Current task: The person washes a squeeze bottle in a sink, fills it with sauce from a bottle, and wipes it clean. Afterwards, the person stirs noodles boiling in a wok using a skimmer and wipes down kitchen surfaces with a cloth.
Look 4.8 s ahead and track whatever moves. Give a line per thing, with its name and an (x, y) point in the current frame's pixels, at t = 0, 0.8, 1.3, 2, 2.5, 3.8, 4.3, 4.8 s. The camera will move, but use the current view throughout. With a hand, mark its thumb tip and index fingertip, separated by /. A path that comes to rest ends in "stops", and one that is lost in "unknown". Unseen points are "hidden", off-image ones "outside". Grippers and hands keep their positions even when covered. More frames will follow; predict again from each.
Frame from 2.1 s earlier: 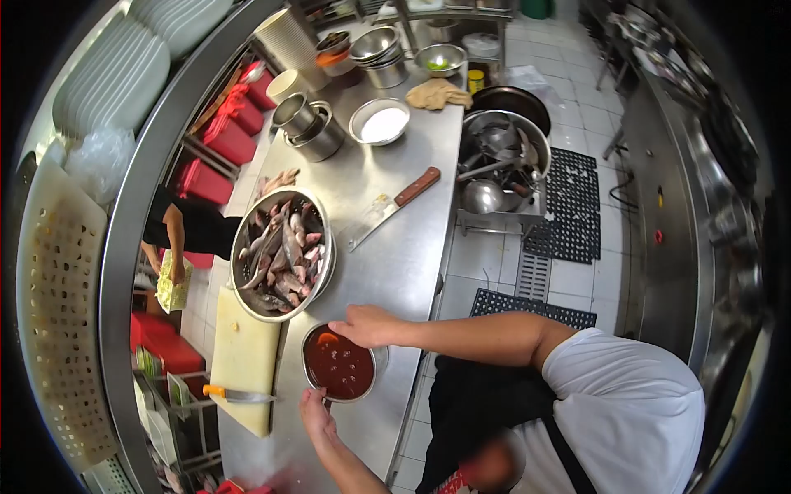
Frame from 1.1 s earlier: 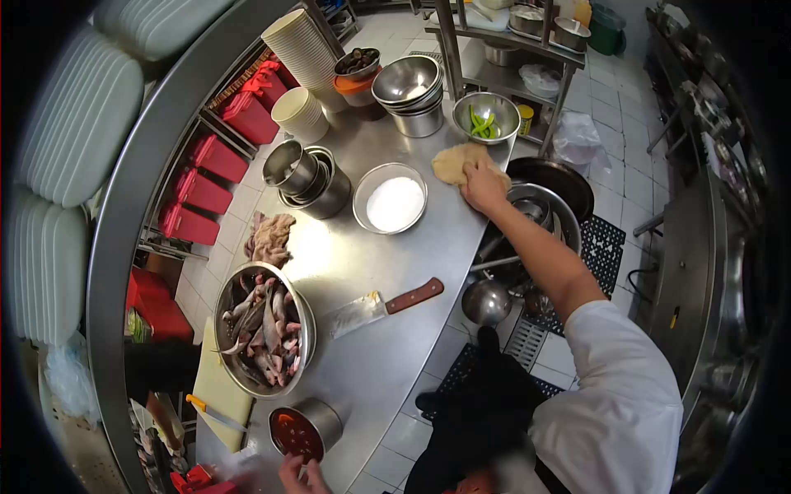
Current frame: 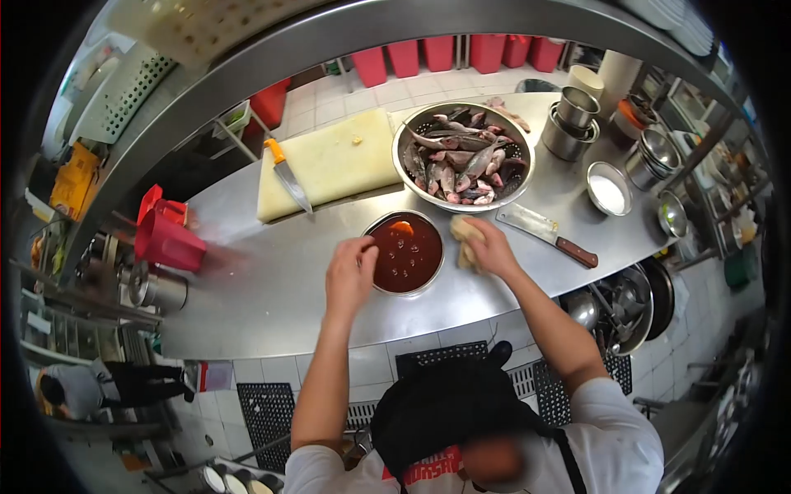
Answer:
beige cloth: (466, 240) (437, 276) (446, 246) (338, 334) (418, 207) (269, 287) (482, 340) (444, 264)
left hand: (373, 250)/(371, 242) (368, 225)/(367, 227) (367, 225)/(366, 227) (321, 317)/(332, 309) (410, 206)/(415, 206) (274, 292)/(261, 276) (468, 331)/(474, 322) (366, 269)/(373, 276)
right hand: (469, 235)/(467, 220) (435, 288)/(441, 275) (448, 256)/(450, 245) (371, 348)/(368, 341) (442, 249)/(442, 246) (456, 260)/(456, 254) (473, 338)/(479, 306) (444, 280)/(454, 259)

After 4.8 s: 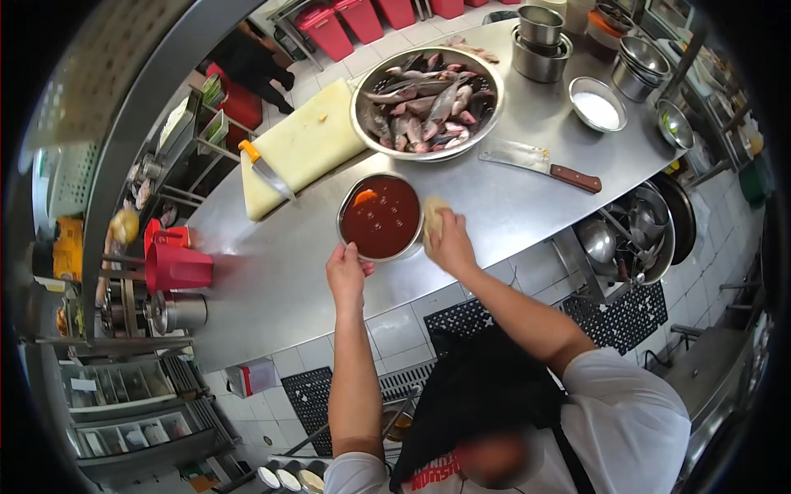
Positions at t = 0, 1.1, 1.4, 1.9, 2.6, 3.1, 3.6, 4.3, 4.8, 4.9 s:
steel pot of red sauce: (381, 217) (379, 218) (379, 218) (383, 220) (370, 366) outside outside outside stops
beige cloth: (434, 219) (371, 302) (322, 279) stops
left hand: (350, 242)/(360, 248) (364, 306)/(364, 300) (316, 279)/(312, 273) (353, 249)/(345, 241) (364, 400)/(350, 389) outside outside outside stops
right hand: (434, 236)/(440, 211) (385, 323)/(365, 308) (444, 252)/(430, 252) (410, 181)/(407, 179) (374, 318)/(370, 318) (355, 469)/(354, 468) outside outside stops

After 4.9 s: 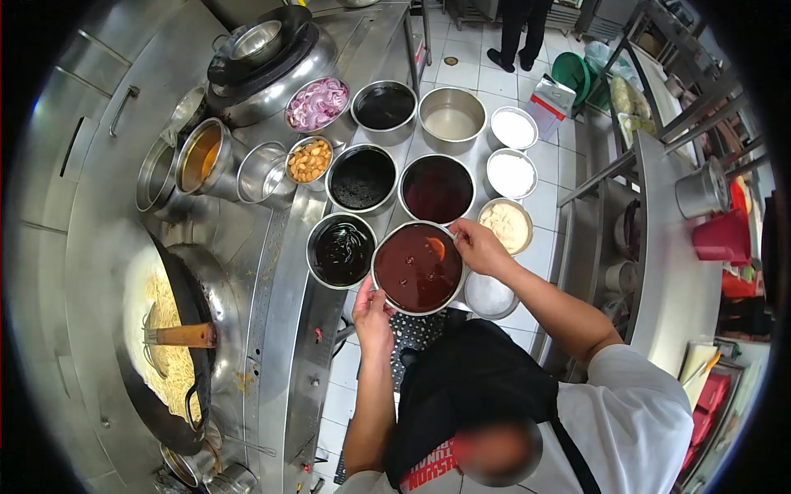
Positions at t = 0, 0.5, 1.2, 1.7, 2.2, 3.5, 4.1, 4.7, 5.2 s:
steel pot of red sauce: (418, 268) (421, 268) (439, 251) (439, 251) (439, 251) (439, 251) hidden hidden hidden
red squeeze bottle: hidden hidden hidden hidden hidden hidden (703, 143) (663, 46) outside
left hand: (380, 289)/(374, 274) (382, 289)/(375, 275) (565, 406)/(592, 382) unknown
right hand: (458, 239)/(454, 234) (483, 250)/(481, 246) (572, 453)/(577, 448) unknown

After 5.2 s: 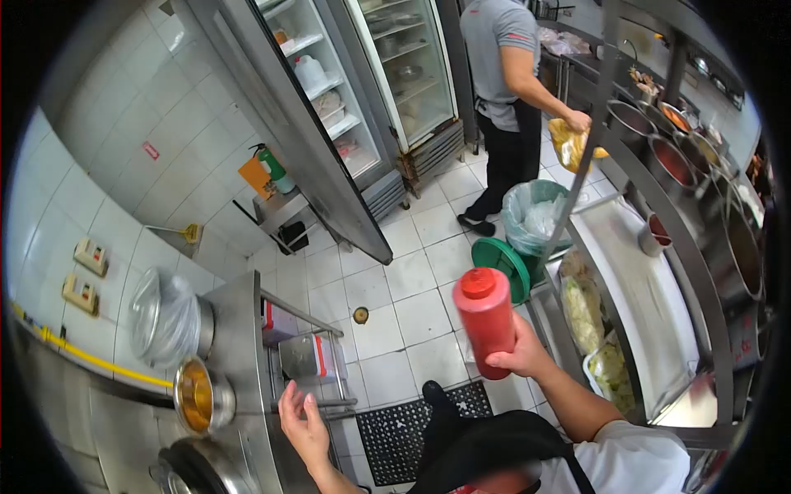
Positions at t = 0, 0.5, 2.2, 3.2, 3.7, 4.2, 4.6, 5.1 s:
red squeeze bottle: (487, 321) (513, 252) hidden (544, 33) (562, 39) (582, 44) (605, 56) (614, 60)
blue and green sponge: hidden hidden hidden (595, 30) (602, 52) (604, 40) (611, 42) (617, 46)
left hand: (309, 399)/(292, 385) (273, 127)/(256, 111) unknown
right hand: (486, 364)/(486, 311) (494, 271)/(517, 248) unknown

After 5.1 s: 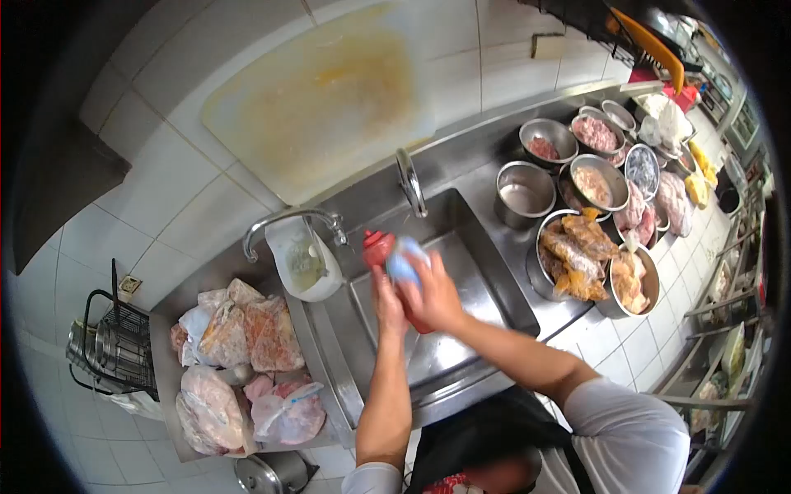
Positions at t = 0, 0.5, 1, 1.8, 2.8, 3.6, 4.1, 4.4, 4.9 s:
red squeeze bottle: (393, 274) (397, 289) (386, 297) (373, 294) (360, 296) (334, 360) (360, 312) (400, 282) (453, 265)
blue and green sponge: (407, 261) (419, 271) (411, 284) (398, 272) (406, 307) (303, 263) stops
left hand: (367, 269)/(386, 253) (382, 273)/(366, 267) (360, 277)/(354, 267) (336, 277)/(346, 255) (358, 291)/(330, 286) (345, 359)/(312, 343) (366, 307)/(339, 286) (403, 266)/(377, 249) (439, 206)/(441, 215)
right hand: (401, 290)/(399, 260) (407, 283)/(404, 267) (401, 299)/(396, 276) (393, 273)/(378, 269) (408, 287)/(388, 283) (397, 221)/(404, 211) (412, 210)/(411, 227) (427, 244)/(421, 257) (481, 276)/(463, 270)

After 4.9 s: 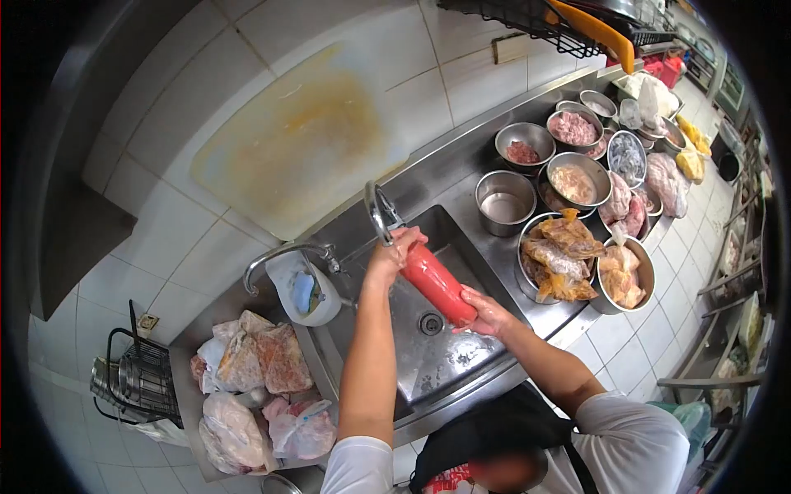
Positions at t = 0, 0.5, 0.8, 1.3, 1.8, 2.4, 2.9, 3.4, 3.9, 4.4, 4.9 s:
red squeeze bottle: (436, 282) (439, 283) (443, 291) (433, 292) (435, 292) (413, 285) (388, 279) (423, 276) (417, 257) (391, 282) (397, 261)
left hand: (415, 229)/(420, 236) (412, 239)/(424, 242) (421, 252)/(432, 258) (403, 256)/(422, 259) (422, 249)/(433, 255) (364, 259)/(377, 267) (364, 276)/(378, 264) (414, 226)/(408, 223) (396, 289)/(411, 276) (400, 300)/(420, 297) (405, 269)/(397, 277)
right hand: (464, 289)/(449, 285) (467, 282)/(451, 291) (470, 288)/(458, 293) (457, 292)/(442, 298) (454, 298)/(436, 302) (453, 278)/(443, 283) (398, 274)/(390, 273) (426, 271)/(415, 263) (424, 260)/(421, 251) (380, 258)/(365, 251) (410, 266)/(412, 259)

